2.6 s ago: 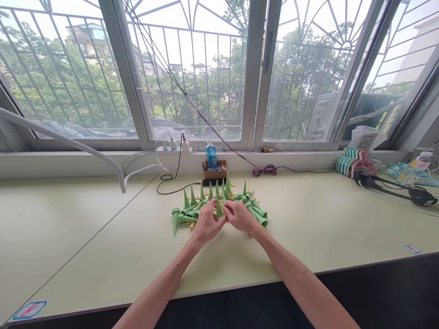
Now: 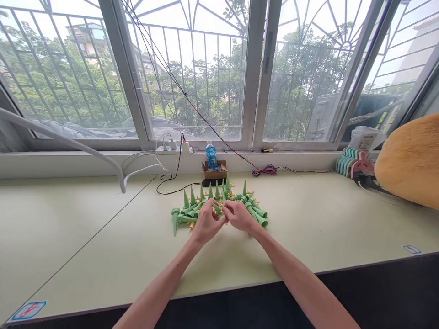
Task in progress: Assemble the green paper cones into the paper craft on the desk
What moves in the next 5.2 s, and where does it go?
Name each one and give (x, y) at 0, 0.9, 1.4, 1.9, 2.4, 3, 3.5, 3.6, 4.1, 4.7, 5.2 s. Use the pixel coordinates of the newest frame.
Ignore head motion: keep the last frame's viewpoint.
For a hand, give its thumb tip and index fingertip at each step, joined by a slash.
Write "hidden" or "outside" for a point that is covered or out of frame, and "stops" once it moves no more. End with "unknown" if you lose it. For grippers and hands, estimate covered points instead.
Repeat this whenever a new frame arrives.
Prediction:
left hand: (226, 216)/(220, 208) (229, 213)/(221, 209) (226, 213)/(225, 207) (227, 215)/(224, 208) (225, 216)/(224, 205) (223, 217)/(224, 205) (224, 215)/(224, 205) (224, 214)/(223, 204) (225, 212)/(223, 203) (226, 211)/(222, 201) (226, 210)/(222, 199)

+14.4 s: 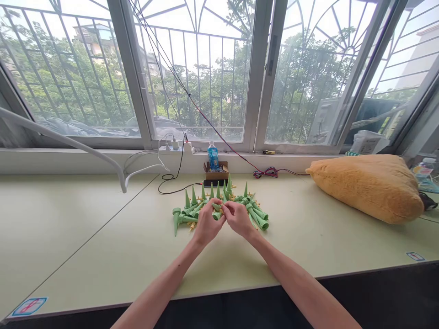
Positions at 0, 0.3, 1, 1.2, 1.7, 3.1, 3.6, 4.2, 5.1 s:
left hand: (225, 213)/(223, 206) (226, 212)/(224, 207) (224, 211)/(225, 207) (223, 212)/(224, 206) (223, 212)/(224, 207) (224, 208)/(220, 202) (222, 212)/(221, 198) (220, 214)/(225, 197) (221, 214)/(225, 202)

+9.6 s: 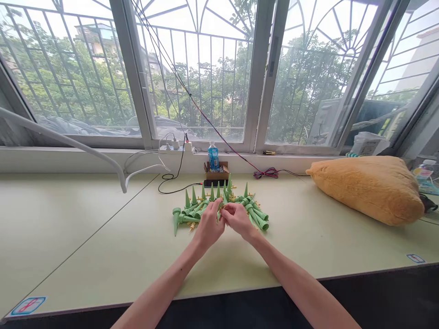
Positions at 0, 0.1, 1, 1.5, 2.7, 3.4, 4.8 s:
green cone: (219, 211) (219, 211) (219, 211) (219, 211) (219, 209) (220, 210) (225, 204)
right hand: (221, 211)/(223, 217) (221, 210)/(223, 217) (222, 212)/(225, 219) (223, 212)/(226, 219) (221, 210)/(221, 217) (222, 212)/(226, 221) (229, 198)/(231, 209)

